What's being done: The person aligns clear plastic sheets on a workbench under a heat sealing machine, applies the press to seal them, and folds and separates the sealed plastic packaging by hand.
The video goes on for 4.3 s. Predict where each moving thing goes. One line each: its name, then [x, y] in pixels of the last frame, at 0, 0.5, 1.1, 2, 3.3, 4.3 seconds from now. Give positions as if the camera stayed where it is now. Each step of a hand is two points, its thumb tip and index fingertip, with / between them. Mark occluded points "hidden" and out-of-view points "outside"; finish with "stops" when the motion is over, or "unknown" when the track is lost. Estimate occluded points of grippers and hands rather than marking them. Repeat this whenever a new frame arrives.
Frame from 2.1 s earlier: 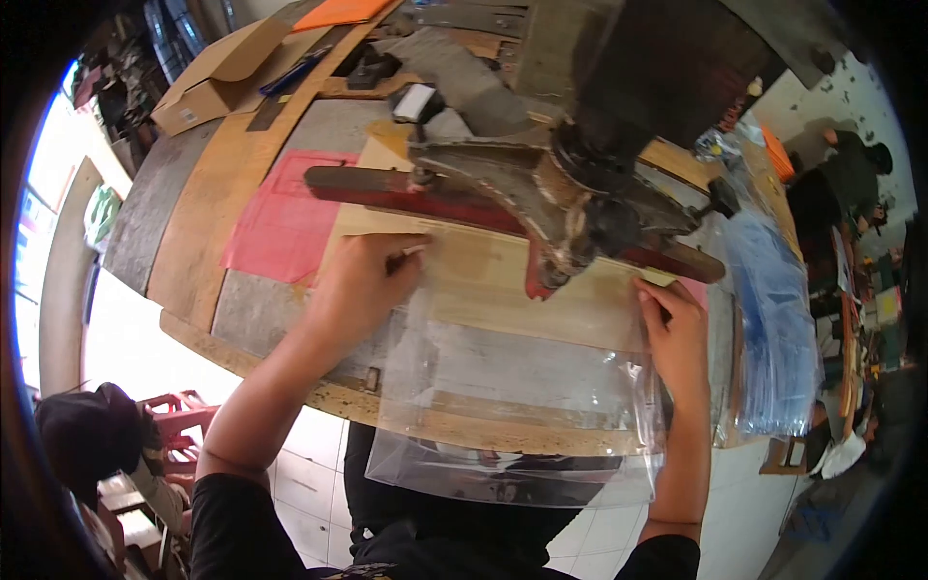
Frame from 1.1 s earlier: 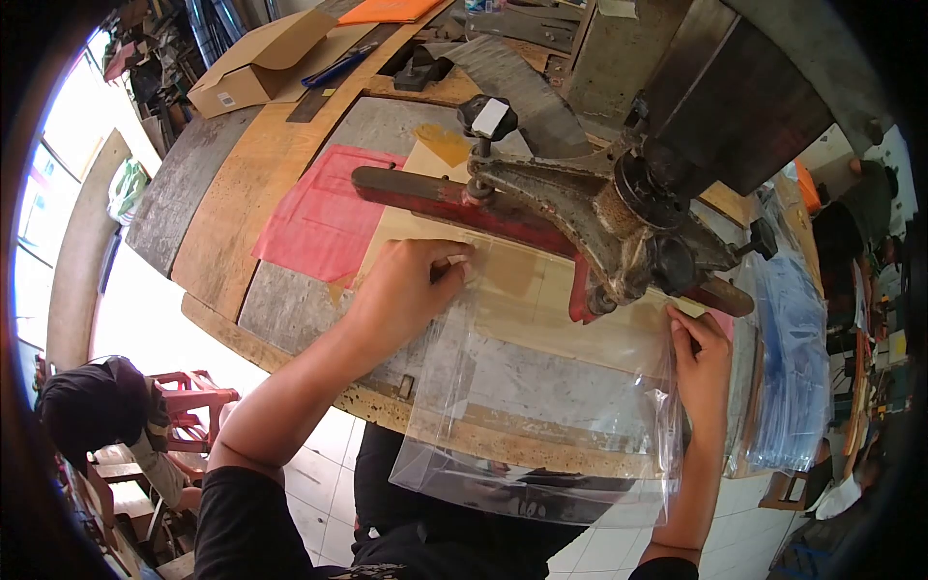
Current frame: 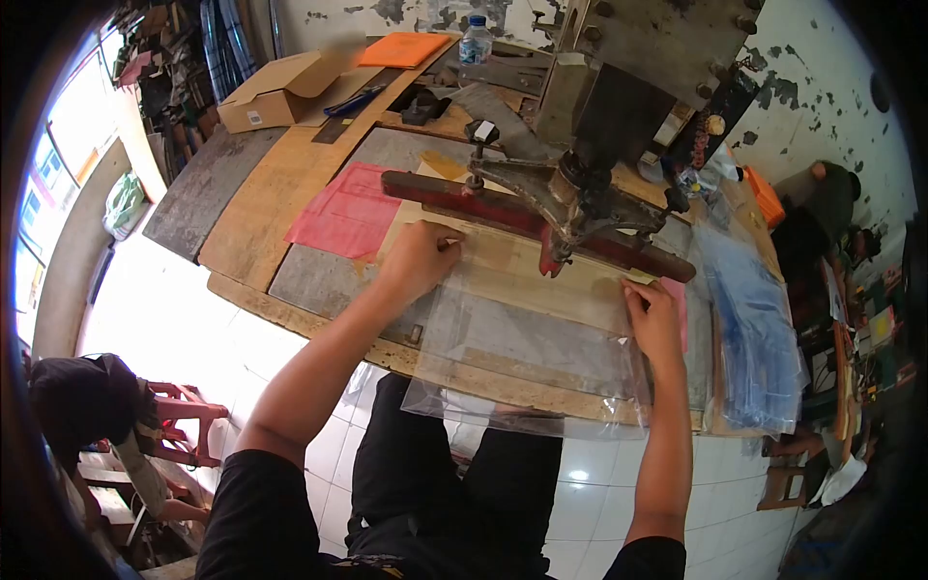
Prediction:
left hand: [458, 249]/[460, 239] [458, 250]/[458, 239] [439, 311]/[447, 289] [430, 313]/[445, 292] stops
right hand: [631, 291]/[627, 281] [633, 291]/[630, 281] [667, 342]/[652, 335] stops

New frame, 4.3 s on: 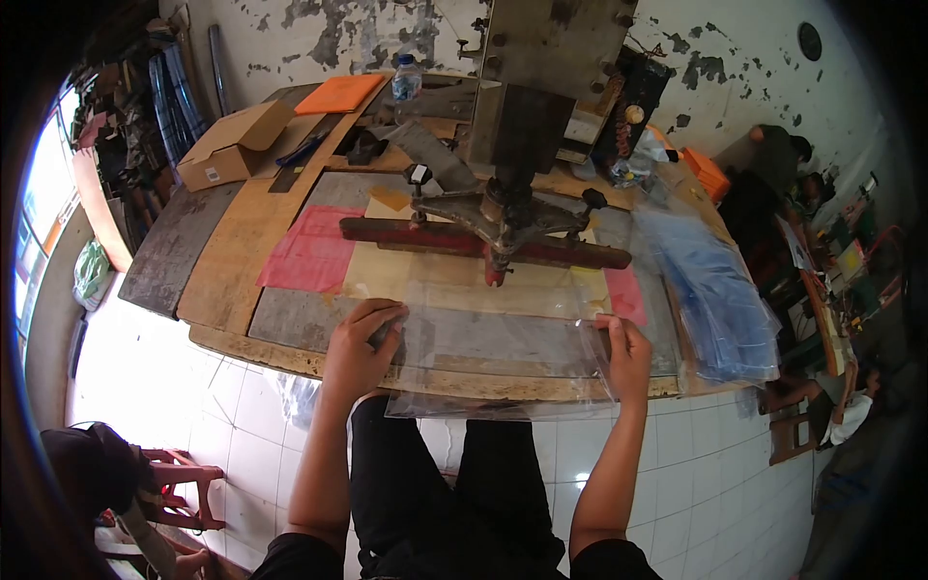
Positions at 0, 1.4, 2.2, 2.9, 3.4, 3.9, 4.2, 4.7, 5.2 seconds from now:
clear plastic bag: [500, 336] [497, 399] [531, 477] [530, 447] [486, 394] [493, 378] [522, 437] [546, 451] [563, 446]
left hand: [394, 329]/[403, 310] [433, 386]/[418, 340] [485, 515]/[494, 462] [487, 470]/[492, 394] [384, 392]/[343, 304] [384, 381]/[347, 317] [439, 415]/[427, 347] [498, 426]/[472, 370] [497, 443]/[501, 369]
right hand: [614, 319]/[601, 321] [616, 408]/[625, 391] [595, 476]/[592, 472] [602, 440]/[599, 436] [479, 490]/[480, 463] [576, 480]/[577, 429] [528, 452]/[522, 424] [519, 443]/[525, 391] [513, 433]/[520, 401]

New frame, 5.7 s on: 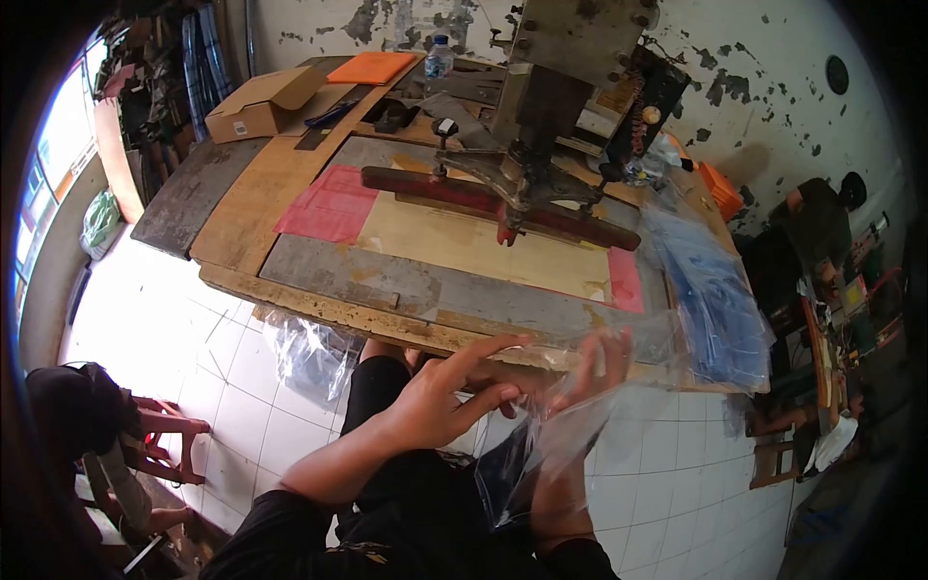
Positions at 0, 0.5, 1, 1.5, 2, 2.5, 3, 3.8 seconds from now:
clear plastic bag: [563, 409] [549, 425] [547, 425] [556, 427] [556, 429] [551, 411] [550, 410] [559, 404]
left hand: [509, 394]/[516, 334] [513, 381]/[514, 345] [512, 387]/[523, 339] [519, 395]/[534, 342] [523, 396]/[539, 352] [515, 381]/[526, 346] [505, 370]/[509, 354] [504, 347]/[514, 331]
right hand: [545, 387]/[580, 331] [525, 392]/[525, 363] [517, 389]/[528, 356] [525, 391]/[543, 349] [521, 388]/[530, 361] [511, 385]/[528, 360] [511, 385]/[513, 361] [503, 386]/[511, 347]

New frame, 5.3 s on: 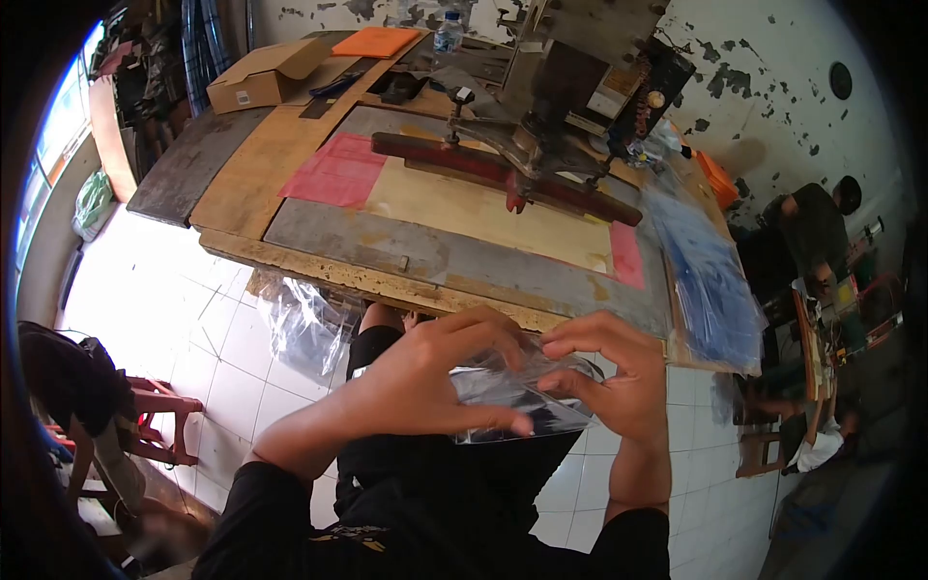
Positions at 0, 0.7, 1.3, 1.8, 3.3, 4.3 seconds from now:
clear plastic bag: [510, 394] [515, 386] [516, 371] [486, 348] [502, 315] [528, 349]
left hand: [522, 401]/[512, 356] [515, 358]/[514, 326] [519, 345]/[518, 327] [422, 293]/[428, 286] [425, 275]/[418, 226] [454, 317]/[450, 312]
right hand: [548, 372]/[551, 345] [547, 346]/[562, 313] [545, 338]/[559, 306] [565, 365]/[580, 291] [577, 390]/[610, 337] [666, 342]/[651, 336]

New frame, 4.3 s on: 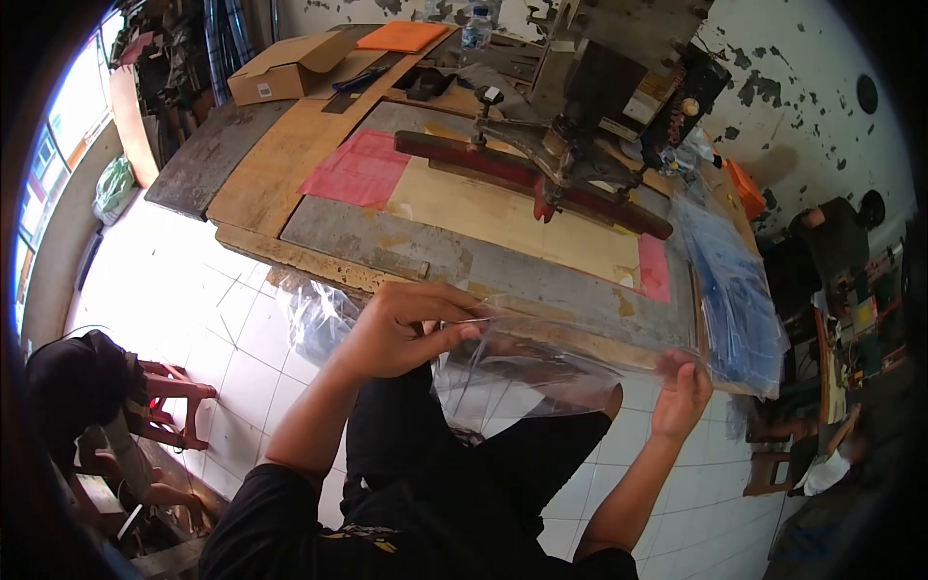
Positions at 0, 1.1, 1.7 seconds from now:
left hand: [472, 335]/[469, 329] [492, 325]/[506, 323] [482, 288]/[488, 297]
right hand: [690, 368]/[676, 359] [686, 356]/[676, 345] [671, 353]/[691, 331]

